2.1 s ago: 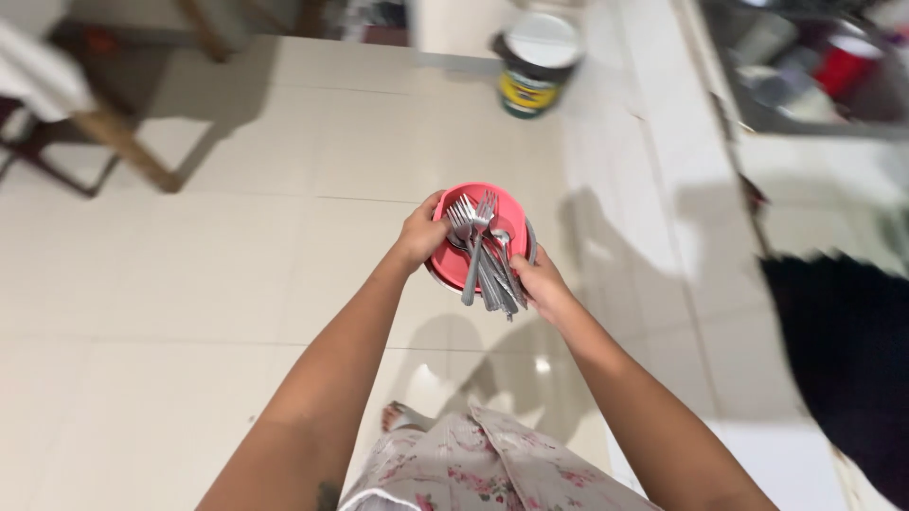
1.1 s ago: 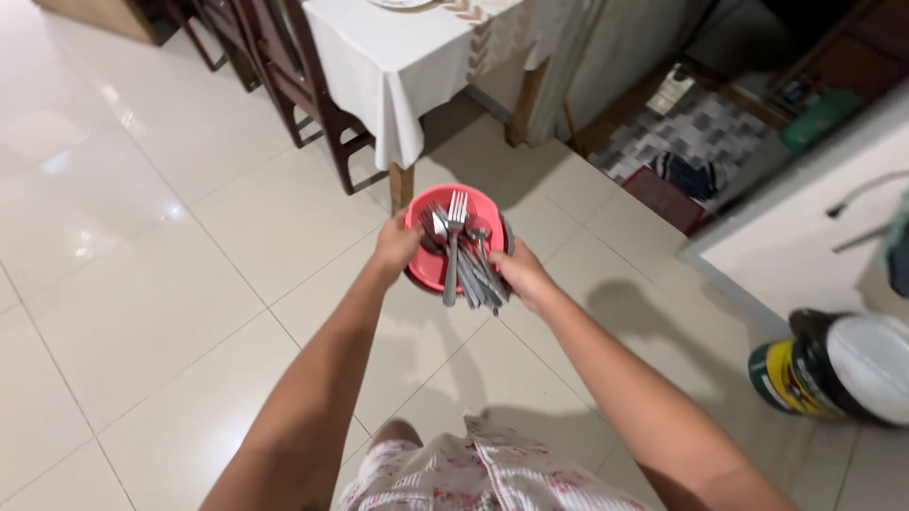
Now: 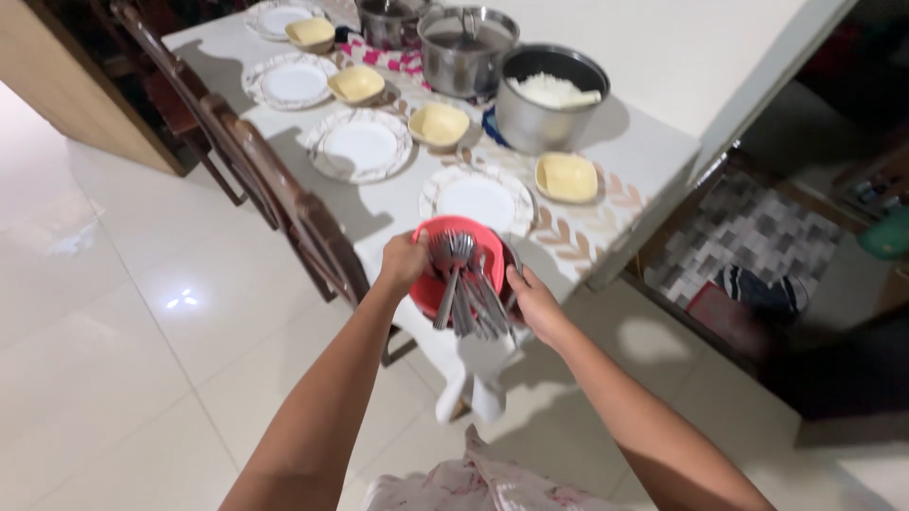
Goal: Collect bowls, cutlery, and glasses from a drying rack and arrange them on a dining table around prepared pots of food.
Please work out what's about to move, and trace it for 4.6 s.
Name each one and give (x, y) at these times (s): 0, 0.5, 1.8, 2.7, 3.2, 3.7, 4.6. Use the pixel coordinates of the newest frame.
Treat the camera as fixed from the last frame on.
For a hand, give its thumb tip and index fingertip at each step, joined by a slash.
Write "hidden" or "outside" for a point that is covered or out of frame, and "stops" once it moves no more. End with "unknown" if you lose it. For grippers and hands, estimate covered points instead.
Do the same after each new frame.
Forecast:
red plastic bowl: (457, 265) (403, 101) outside outside outside outside outside
stainless steel bowl: (480, 282) (452, 173) outside outside outside outside outside
bunch of spoons and forks: (467, 285) (453, 203) (317, 20) outside outside outside outside
left hand: (425, 231)/(430, 247) (429, 148)/(436, 164) outside outside outside outside outside
right hand: (511, 268)/(500, 268) (505, 194)/(498, 207) (357, 20)/(364, 16) outside outside outside/(381, 3) (354, 5)/(366, 12)

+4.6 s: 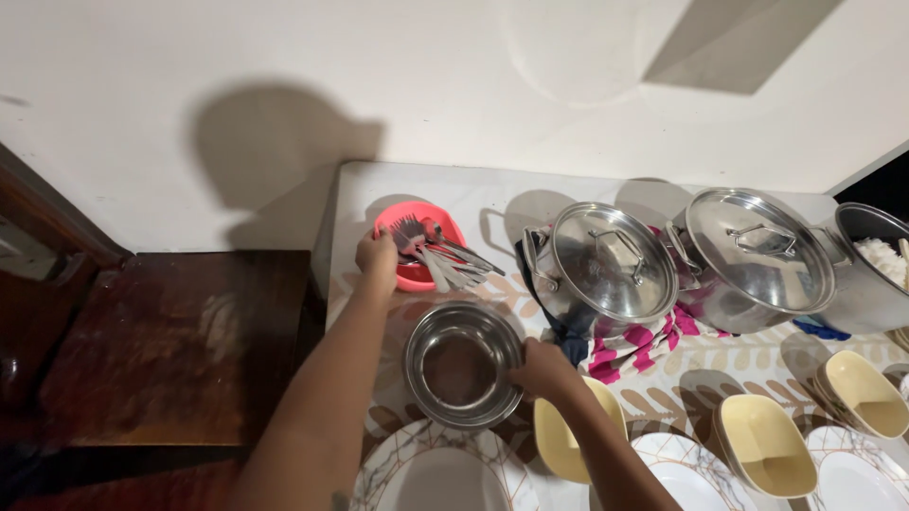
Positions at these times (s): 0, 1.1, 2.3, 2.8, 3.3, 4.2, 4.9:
red plastic bowl: (419, 244) (475, 255) stops
stainless steel bowl: (464, 363) (539, 401) stops
bunch of spoons and forks: (438, 253) (436, 241) (566, 434) (555, 421) (589, 376) (570, 362) (546, 328)
long steel spoon: hidden hidden hidden hidden (468, 381) (492, 392) (489, 409)
left hand: (382, 225)/(384, 229) (382, 264)/(365, 244) (504, 486)/(500, 478) (555, 444)/(551, 450) (482, 352)/(476, 353) (540, 351)/(538, 355) (540, 340)/(541, 344)
right hand: (508, 374)/(525, 360) (444, 271)/(462, 269) (571, 471)/(553, 466) (558, 455)/(543, 448) (579, 406)/(567, 399) (566, 389)/(548, 383) (544, 365)/(536, 367)

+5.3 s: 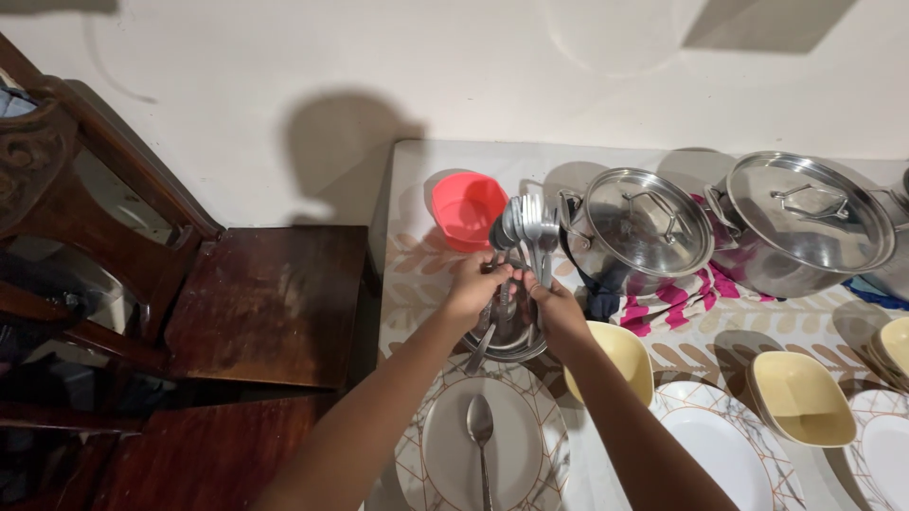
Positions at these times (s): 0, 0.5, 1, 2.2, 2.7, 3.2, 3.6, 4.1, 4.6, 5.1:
bunch of spoons and forks: (525, 255) (512, 249) (548, 240) (446, 237) (426, 234) (428, 233) (428, 232) (428, 235) (430, 242) (437, 269)
small steel spoon: hidden (478, 245) (471, 249) (474, 233) (490, 213) (473, 215) (460, 225) (470, 192) stops
steel fork: hidden hidden hidden hidden hidden hidden hidden hidden (466, 239) (480, 387)
left hand: (508, 265)/(507, 265) (508, 255)/(496, 250) (472, 249)/(455, 239) (463, 225)/(442, 215) (442, 230)/(422, 219) (444, 233)/(426, 219) (446, 234)/(436, 224) (446, 237)/(431, 223) (453, 249)/(428, 227) (464, 275)/(453, 261)
right hand: (529, 276)/(521, 279) (513, 274)/(508, 275) (533, 275)/(527, 282) (477, 240)/(468, 241) (492, 221)/(484, 222) (480, 230)/(477, 221) (478, 235)/(482, 243) (447, 229)/(455, 239) (468, 236)/(469, 245) (476, 362)/(478, 370)

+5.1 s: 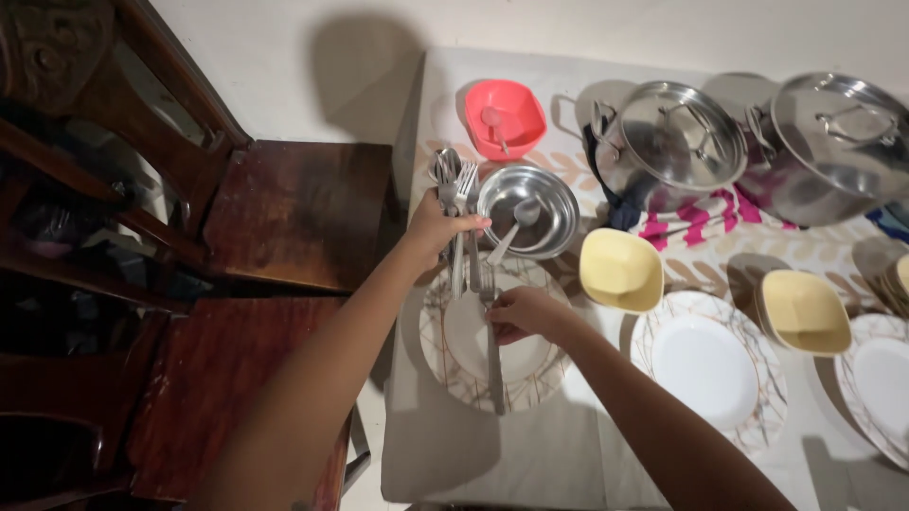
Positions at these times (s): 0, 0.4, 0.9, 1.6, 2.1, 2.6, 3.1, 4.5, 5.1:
bunch of spoons and forks: (459, 213) (492, 265) (576, 309) (685, 345) (657, 310) (663, 320) (695, 311) (895, 348) hidden
steel fork: (491, 335) (488, 380) (492, 321) stops
steel fork: hidden hidden hidden hidden (794, 374) (785, 380) (780, 384) outside outside
left hand: (486, 221)/(475, 207) (515, 271)/(509, 249) (602, 325)/(595, 299) (690, 331)/(685, 337) (695, 339)/(655, 308) (676, 343)/(663, 331) (705, 358)/(689, 335) outside/(892, 363) outside
right hand: (489, 312)/(490, 320) (490, 351)/(492, 358) (615, 314)/(589, 323) (715, 385)/(702, 357) (718, 385)/(718, 369) (727, 376)/(739, 363) (730, 374)/(743, 360) outside outside

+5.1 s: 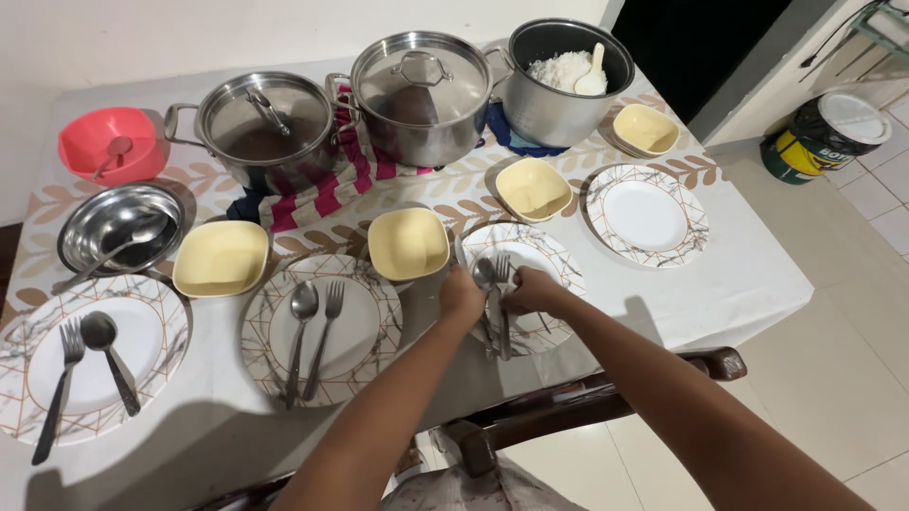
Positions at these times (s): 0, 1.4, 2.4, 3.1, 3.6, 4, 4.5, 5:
steel spoon: (487, 298) (411, 315) stops
steel fork: (503, 302) (417, 305) stops
steel spoon: hidden (613, 243) (562, 244) stops
steel fork: hidden (638, 231) (578, 247) stops
large steel and glass pot lid: (420, 80) (420, 80) (420, 80) (420, 80) (420, 80) (420, 80) (420, 80) (350, 87)
left hand: (488, 289)/(465, 275) (620, 242)/(579, 225) (613, 232)/(584, 221) (570, 225)/(549, 220) (486, 154)/(466, 154) (410, 112)/(393, 112) (346, 85)/(336, 80) (326, 57)/(313, 47)
right hand: (504, 302)/(512, 286) (626, 235)/(620, 225) (670, 229)/(668, 226) (638, 238)/(624, 234) (545, 184)/(535, 185) (471, 145)/(464, 148) (401, 96)/(399, 93) (352, 67)/(357, 58)

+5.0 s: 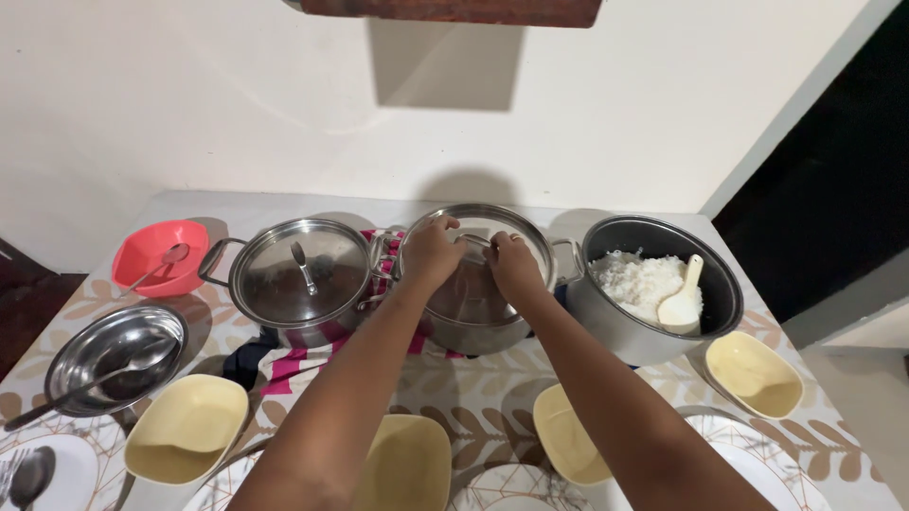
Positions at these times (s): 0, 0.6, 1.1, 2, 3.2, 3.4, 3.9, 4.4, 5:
large steel and glass pot lid: (476, 258) (479, 206) (453, 202) (441, 201) (429, 202) stops
left hand: (464, 240)/(454, 225) (429, 171)/(429, 170) (394, 185)/(393, 185) (388, 187)/(384, 182) (448, 271)/(441, 254) (446, 285)/(439, 266) (351, 290)/(341, 270) (225, 276)/(222, 250) (193, 229)/(199, 212)
right hand: (486, 250)/(494, 240) (482, 185)/(495, 187) (449, 180)/(463, 191) (440, 186)/(456, 185) (532, 304)/(526, 290) (540, 326)/(530, 312) (464, 322)/(460, 310) (318, 281)/(324, 270) (298, 247)/(315, 217)

